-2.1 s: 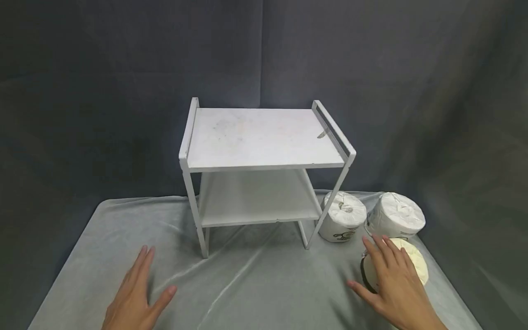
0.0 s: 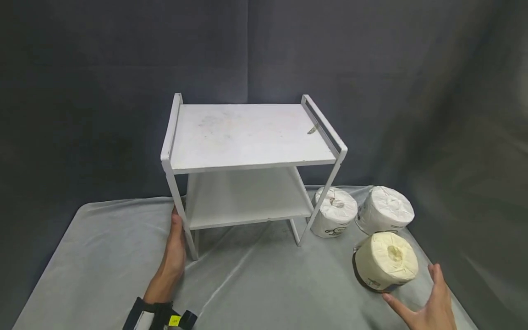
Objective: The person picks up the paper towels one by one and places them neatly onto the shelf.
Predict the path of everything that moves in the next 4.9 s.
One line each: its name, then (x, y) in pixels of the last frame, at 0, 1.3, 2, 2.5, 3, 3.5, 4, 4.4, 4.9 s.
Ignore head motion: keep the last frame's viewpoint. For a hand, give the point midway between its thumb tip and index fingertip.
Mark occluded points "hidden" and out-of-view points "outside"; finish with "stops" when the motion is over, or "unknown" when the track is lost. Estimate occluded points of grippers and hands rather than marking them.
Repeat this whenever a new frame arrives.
cream-wrapped paper roll: (385, 261) (385, 261) (384, 260) (383, 260) (383, 259) (379, 257) (375, 254) (370, 254) (363, 255)
right hand: (405, 272) (378, 256) (377, 255) (374, 252) (374, 252) (371, 251) (370, 250) (370, 251) (365, 252)

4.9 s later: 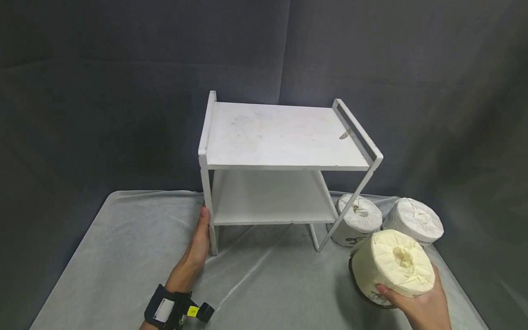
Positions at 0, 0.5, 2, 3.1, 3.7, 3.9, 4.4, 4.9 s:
cream-wrapped paper roll: (392, 267) (386, 267) (340, 242) (311, 214) (294, 204) (287, 201) (269, 196) (256, 191)
right hand: (389, 264) (384, 264) (341, 242) (311, 209) (295, 199) (286, 196) (267, 187) (259, 177)

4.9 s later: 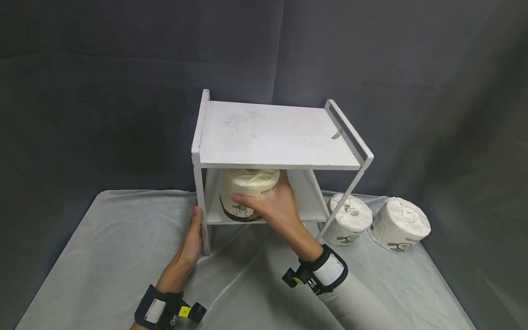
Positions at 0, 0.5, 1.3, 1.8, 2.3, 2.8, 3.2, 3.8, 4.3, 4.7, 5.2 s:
cream-wrapped paper roll: (249, 191) (241, 188) (232, 182) (229, 178) stops
right hand: (252, 176) (244, 173) (233, 167) (230, 162) (227, 157) (228, 158) (229, 160) (240, 165) (250, 178) (258, 188) (263, 202)

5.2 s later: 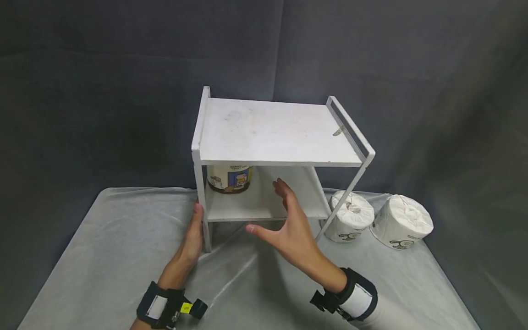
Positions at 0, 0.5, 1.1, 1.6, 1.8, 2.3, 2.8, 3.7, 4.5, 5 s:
right hand: (263, 199) (277, 217) (293, 232) (312, 241) (317, 242) (328, 243) (338, 246) (357, 249) (365, 249) (365, 243)

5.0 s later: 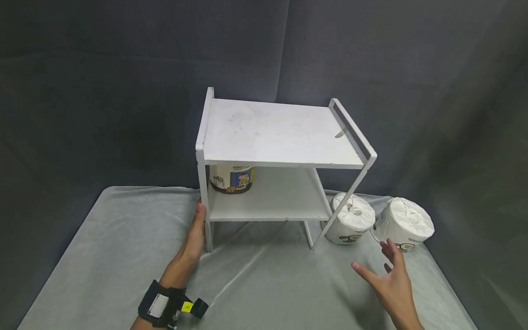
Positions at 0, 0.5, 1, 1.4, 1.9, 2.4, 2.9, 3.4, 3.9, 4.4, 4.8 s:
right hand: (366, 245) (365, 236) (360, 226) (358, 221) (353, 217) (352, 214) (348, 212) (348, 211) (350, 211) stops

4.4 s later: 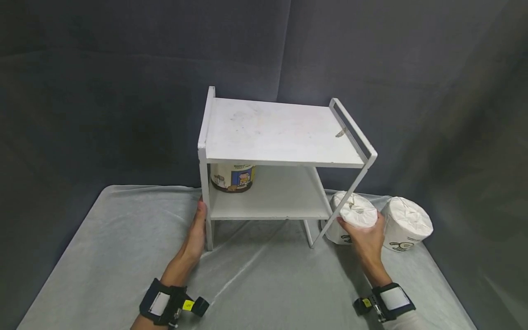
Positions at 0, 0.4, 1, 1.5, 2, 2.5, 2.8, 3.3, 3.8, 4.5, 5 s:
white-wrapped paper roll: (352, 217) (354, 219) (359, 224) (365, 228) (372, 234) (377, 236) (379, 238) (383, 239) (386, 235) (389, 222) (383, 205)
right hand: (351, 212) (353, 213) (360, 216) (368, 220) (374, 225) (379, 229) (382, 230) (387, 232) (390, 231) (395, 219) (389, 200)

